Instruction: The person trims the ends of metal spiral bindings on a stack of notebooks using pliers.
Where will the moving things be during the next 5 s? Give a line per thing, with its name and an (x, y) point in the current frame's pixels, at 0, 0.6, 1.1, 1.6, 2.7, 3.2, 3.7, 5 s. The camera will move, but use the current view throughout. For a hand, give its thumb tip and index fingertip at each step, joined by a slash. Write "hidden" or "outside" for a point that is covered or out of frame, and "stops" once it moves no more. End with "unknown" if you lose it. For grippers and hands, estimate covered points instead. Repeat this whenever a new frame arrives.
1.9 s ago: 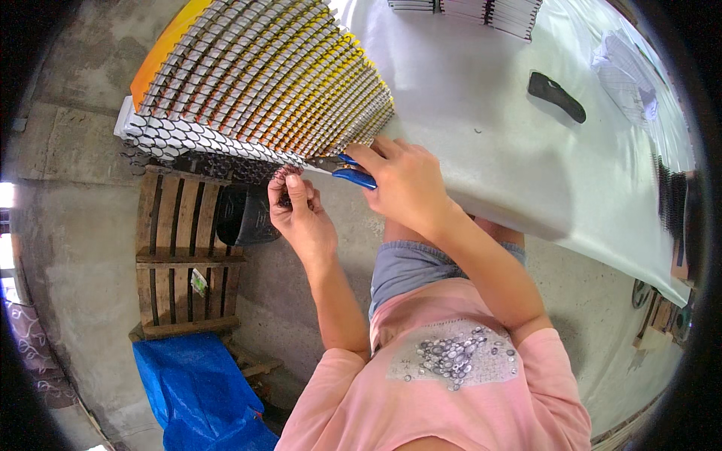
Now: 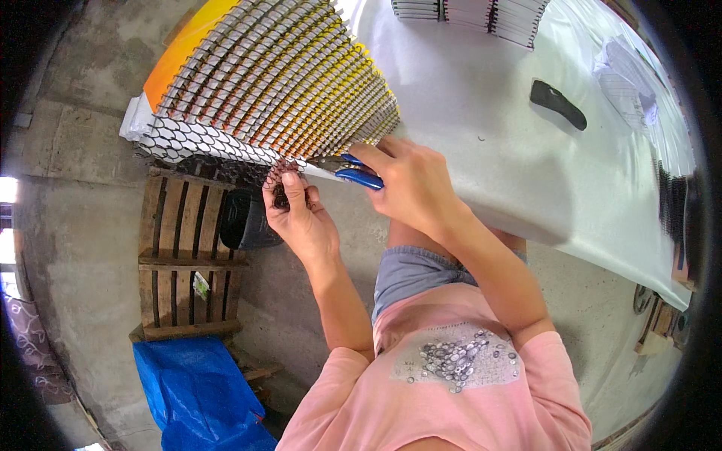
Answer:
blue-handled cutting pliers: (345, 168) (337, 167) (335, 167) (330, 163) (323, 163) (319, 166) (594, 79) (581, 185)
bunch of black wire offcuts: (281, 193) (282, 198) (283, 221) (278, 189) (261, 202) (262, 212) (372, 229) hidden
translucent white plastic bag: (626, 82) (626, 82) (626, 82) (626, 82) (626, 82) (626, 82) (644, 84) (627, 127)
left hand: (285, 173)/(285, 170) (288, 177)/(283, 167) (284, 203)/(269, 194) (251, 197)/(257, 167) (268, 179)/(258, 172) (267, 187)/(256, 181) (386, 222)/(376, 209) (628, 142)/(620, 123)
right hand: (368, 186)/(360, 158) (358, 182)/(344, 148) (361, 180)/(344, 149) (354, 175)/(336, 135) (344, 180)/(330, 134) (338, 182)/(330, 153) (597, 99)/(603, 76) (592, 185)/(591, 164)

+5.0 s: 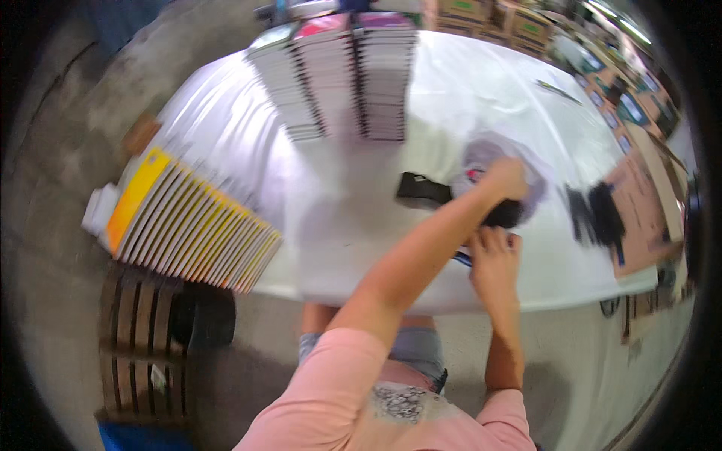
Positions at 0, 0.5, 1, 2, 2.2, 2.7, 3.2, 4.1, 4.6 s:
blue-handled cutting pliers: (463, 257) (371, 290) (232, 270) (223, 265) (219, 268) (222, 270) (219, 265) (216, 266) (204, 267)
bunch of black wire offcuts: hidden hidden (181, 273) (185, 274) (185, 275) (184, 277) (201, 291) (174, 288) (175, 291)
left hand: (525, 194)/(516, 179) (244, 334)/(235, 322) (187, 271)/(192, 266) (190, 273)/(189, 264) (192, 274)/(191, 266) (190, 273)/(189, 265) (184, 290)/(189, 277) (170, 268)/(176, 258) (173, 271)/(173, 261)
right hand: (478, 254)/(469, 235) (374, 306)/(364, 273) (252, 281)/(231, 251) (245, 276)/(221, 244) (239, 277)/(220, 248) (238, 281)/(228, 257) (236, 276)/(219, 244) (237, 278)/(223, 254) (222, 276)/(207, 251)

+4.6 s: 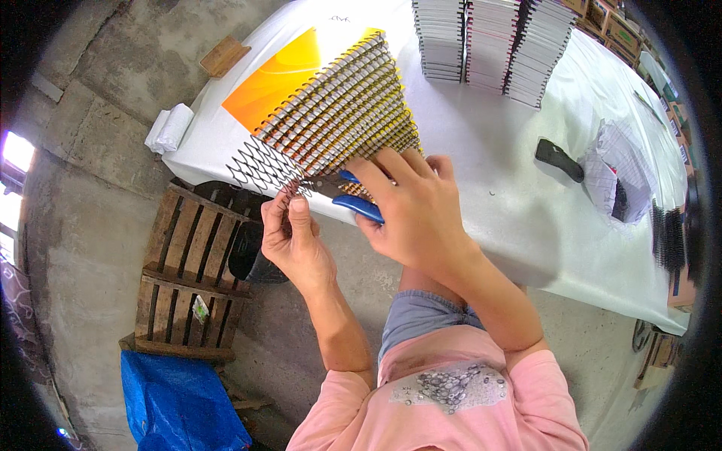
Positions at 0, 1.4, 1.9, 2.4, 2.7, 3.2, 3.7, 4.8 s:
blue-handled cutting pliers: (346, 193) (352, 184) (351, 185) (571, 265) (594, 283) (551, 220) (366, 174) (348, 174)
bunch of black wire offcuts: (288, 222) (284, 219) (274, 232) (535, 180) hidden hidden hidden hidden
left hand: (291, 196)/(287, 184) (290, 193)/(284, 182) (273, 214)/(263, 205) (529, 161)/(539, 162) (640, 124)/(629, 130) (567, 313)/(556, 285) (287, 175)/(285, 168) (291, 186)/(281, 177)
right hand: (366, 207)/(360, 172) (369, 205)/(363, 161) (369, 204)/(361, 171) (556, 277)/(562, 251) (581, 295)/(589, 266) (530, 245)/(542, 193) (386, 198)/(368, 143) (372, 197)/(358, 144)

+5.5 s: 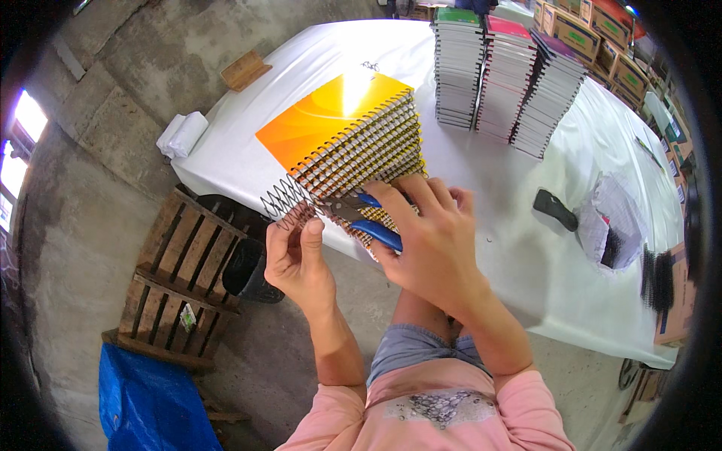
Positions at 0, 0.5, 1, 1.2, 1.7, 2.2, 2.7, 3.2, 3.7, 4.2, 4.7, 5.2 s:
blue-handled cutting pliers: (362, 215) (365, 215) (366, 206) (362, 208) (366, 210) (355, 203) (360, 203) (357, 197) (361, 201) (358, 189) (352, 195) (376, 150)
bunch of black wire offcuts: (296, 216) (280, 256) (286, 227) (285, 233) (285, 233) (281, 236) (285, 239) (293, 248) (270, 235) stops
left hand: (308, 219)/(299, 209) (271, 263)/(263, 248) (266, 234)/(286, 206) (290, 202)/(294, 197) (295, 204)/(285, 194) (289, 210)/(284, 198) (265, 241)/(275, 228) (246, 224)/(275, 192) (269, 205)/(286, 200) (267, 198)/(270, 183) (267, 199)/(273, 184) (267, 198)/(276, 185)
right hand: (382, 235)/(377, 188) (387, 237)/(379, 194) (390, 225)/(378, 177) (383, 225)/(374, 180) (384, 229)/(375, 184) (378, 221)/(372, 178) (381, 220)/(376, 184) (373, 219)/(372, 170) (373, 219)/(371, 187) (371, 216)/(371, 160) (369, 220)/(366, 174) (401, 171)/(386, 127)

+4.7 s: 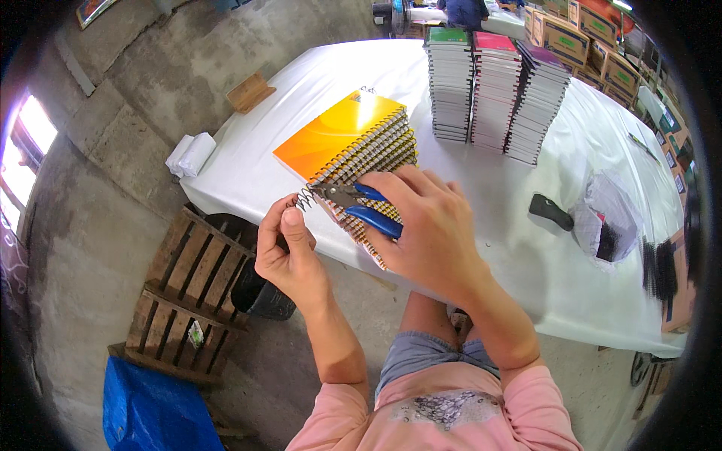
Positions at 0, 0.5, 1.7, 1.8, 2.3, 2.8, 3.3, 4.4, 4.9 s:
blue-handled cutting pliers: (359, 203) (377, 163) (654, 294) (627, 268) (393, 208) (359, 204) (364, 238) (369, 226) (357, 231)
left hand: (284, 208)/(288, 196) (284, 207)/(290, 197) (628, 235)/(624, 203) (571, 301)/(583, 266) (286, 171)/(315, 148) (287, 174)/(318, 152) (293, 183)/(321, 156) (280, 181)/(310, 153) (278, 180)/(307, 155)
right hand: (374, 225)/(370, 185) (400, 180)/(385, 143) (648, 304)/(663, 268) (620, 277)/(638, 241) (403, 237)/(388, 198) (382, 236)/(357, 198) (374, 261)/(365, 224) (371, 254)/(365, 216) (362, 258)/(354, 223)

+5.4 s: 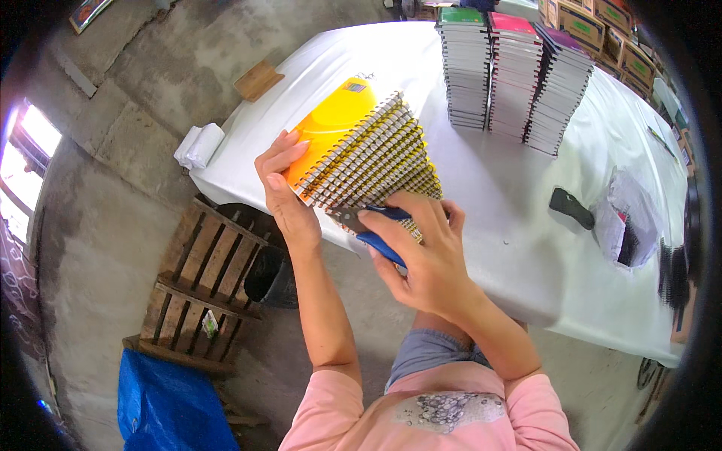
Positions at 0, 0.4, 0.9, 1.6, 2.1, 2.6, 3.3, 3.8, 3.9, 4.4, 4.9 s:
blue-handled cutting pliers: (370, 228) (368, 250) (367, 234) (372, 238) (375, 245) (381, 253) (378, 260) (376, 259) (378, 266) (379, 255) (386, 260)
left hand: (268, 177)/(300, 149) (268, 179)/(294, 152) (263, 178)/(291, 150) (268, 171)/(287, 149) (258, 181)/(291, 149) (255, 182)/(291, 150) (251, 184)/(288, 148) (247, 181)/(284, 145) (250, 184)/(286, 148) (252, 182)/(285, 147) (253, 178)/(282, 145)
right hand: (381, 255)/(371, 220) (368, 273)/(359, 231) (376, 260)/(365, 227) (383, 261)/(371, 230) (384, 268)/(377, 233) (386, 272)/(382, 238) (376, 288)/(366, 254) (378, 277)/(374, 245) (376, 280)/(367, 253) (382, 276)/(376, 247) (387, 277)/(386, 247)

